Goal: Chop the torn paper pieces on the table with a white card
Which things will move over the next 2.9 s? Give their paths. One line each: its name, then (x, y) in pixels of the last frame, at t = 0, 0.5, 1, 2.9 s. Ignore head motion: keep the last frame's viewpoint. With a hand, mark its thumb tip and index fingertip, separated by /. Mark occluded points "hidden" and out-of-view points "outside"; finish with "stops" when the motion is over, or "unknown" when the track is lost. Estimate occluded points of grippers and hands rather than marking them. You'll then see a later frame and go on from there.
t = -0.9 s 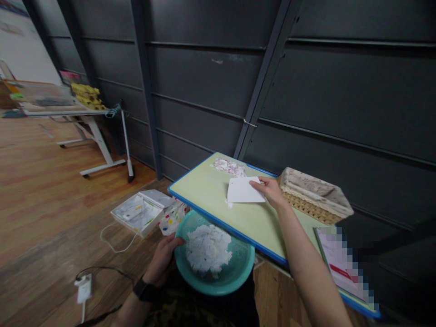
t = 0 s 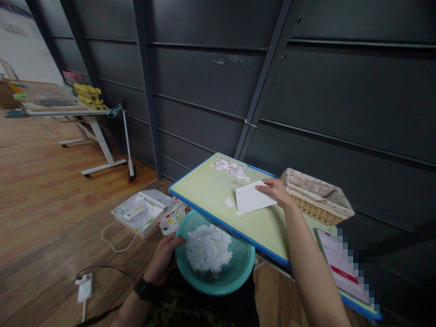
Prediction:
white card: (254, 197) (242, 191) (245, 193) (247, 188)

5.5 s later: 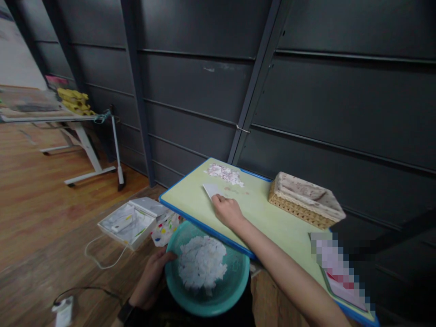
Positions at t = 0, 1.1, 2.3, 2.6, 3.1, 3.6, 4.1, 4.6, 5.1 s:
white card: (213, 192) (244, 181) (237, 181) (235, 181) (235, 182) (234, 185) (232, 186) (241, 185) (236, 189)
right hand: (220, 207)/(215, 204) (252, 179)/(252, 177) (245, 180)/(244, 180) (243, 181)/(241, 179) (242, 179)/(241, 179) (242, 181)/(241, 181) (239, 182)/(238, 181) (247, 180)/(247, 182) (243, 183)/(242, 185)

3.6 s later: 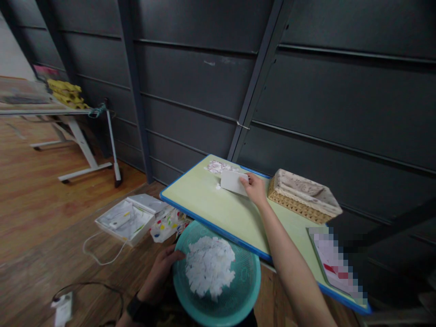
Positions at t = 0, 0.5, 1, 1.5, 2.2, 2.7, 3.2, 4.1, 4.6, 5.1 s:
white card: (234, 182) (232, 182) (241, 182) (237, 185) (238, 182) (241, 179) (246, 182) (248, 180) (252, 187) (251, 188)
small clump of white paper scraps: (219, 187) (218, 188) (223, 189) (221, 187) (223, 190) (223, 190) (223, 190) (223, 190) (223, 190) (229, 194)
right hand: (243, 178)/(241, 178) (239, 178)/(238, 178) (247, 177)/(247, 179) (243, 179)/(243, 181) (245, 177)/(244, 179) (247, 175)/(247, 175) (251, 177)/(251, 179) (254, 176)/(255, 178) (257, 180)/(258, 183) (256, 181)/(258, 183)

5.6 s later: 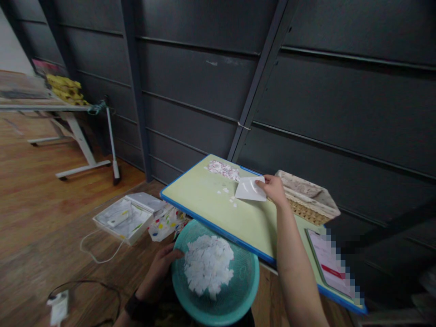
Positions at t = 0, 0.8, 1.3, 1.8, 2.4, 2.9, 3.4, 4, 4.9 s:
white card: (251, 189) (246, 193) (248, 192) (245, 183) (243, 186) (243, 186) (238, 183) (238, 183) (237, 188)
right hand: (257, 182)/(259, 185) (252, 186)/(254, 187) (252, 186)/(253, 187) (252, 178)/(253, 180) (250, 179)/(251, 183) (248, 179)/(249, 182) (245, 180)/(244, 181) (245, 178)/(244, 178) (243, 182)/(243, 182)

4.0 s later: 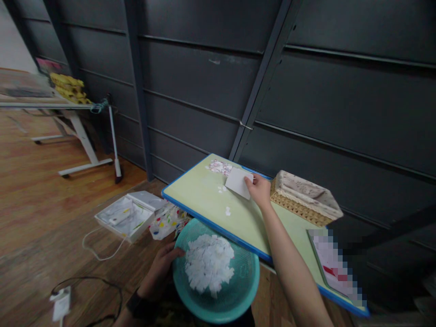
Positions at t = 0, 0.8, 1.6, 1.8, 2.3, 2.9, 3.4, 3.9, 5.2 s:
white card: (239, 183) (238, 188) (233, 184) (234, 184) (236, 190) (248, 196) (244, 197) (242, 201) (224, 208)
teal basin of paper scraps: (216, 270) (216, 270) (214, 269) (213, 267) (208, 263) (208, 263) (208, 263) (211, 264) (208, 260)
small clump of white paper scraps: (224, 197) (224, 200) (222, 200) (222, 200) (220, 204) (220, 206) (220, 206) (221, 210) hidden
left hand: (186, 252)/(189, 249) (186, 253)/(187, 249) (186, 252)/(186, 249) (186, 252)/(187, 247) (181, 250)/(185, 240) (181, 250)/(185, 240) (181, 249)/(186, 238) (183, 249)/(187, 242) (183, 248)/(184, 239)
right hand: (247, 178)/(246, 178) (245, 182)/(244, 182) (240, 180)/(241, 182) (241, 180)/(242, 183) (243, 185)/(246, 187) (251, 190)/(253, 190) (250, 191)/(250, 190) (246, 195)/(246, 195) (229, 199)/(230, 199)

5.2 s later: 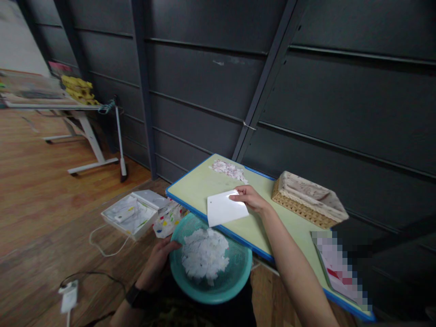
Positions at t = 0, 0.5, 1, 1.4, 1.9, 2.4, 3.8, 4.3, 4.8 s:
white card: (227, 207) (235, 191) (228, 203) (256, 176) (242, 177) (238, 177) (248, 191) (253, 174) (248, 177)
left hand: (186, 245)/(187, 237) (182, 245)/(184, 238) (181, 245)/(184, 238) (183, 245)/(186, 236) (184, 246)/(184, 243) (187, 249)/(189, 247) (191, 256)/(190, 256) (193, 254)/(189, 258) (186, 250)/(183, 252)
right hand: (232, 199)/(233, 198) (241, 186)/(242, 186) (235, 195)/(234, 195) (264, 174)/(266, 178) (250, 180)/(251, 184) (246, 180)/(247, 183) (251, 197)/(249, 197) (262, 172)/(261, 172) (255, 176)/(256, 174)

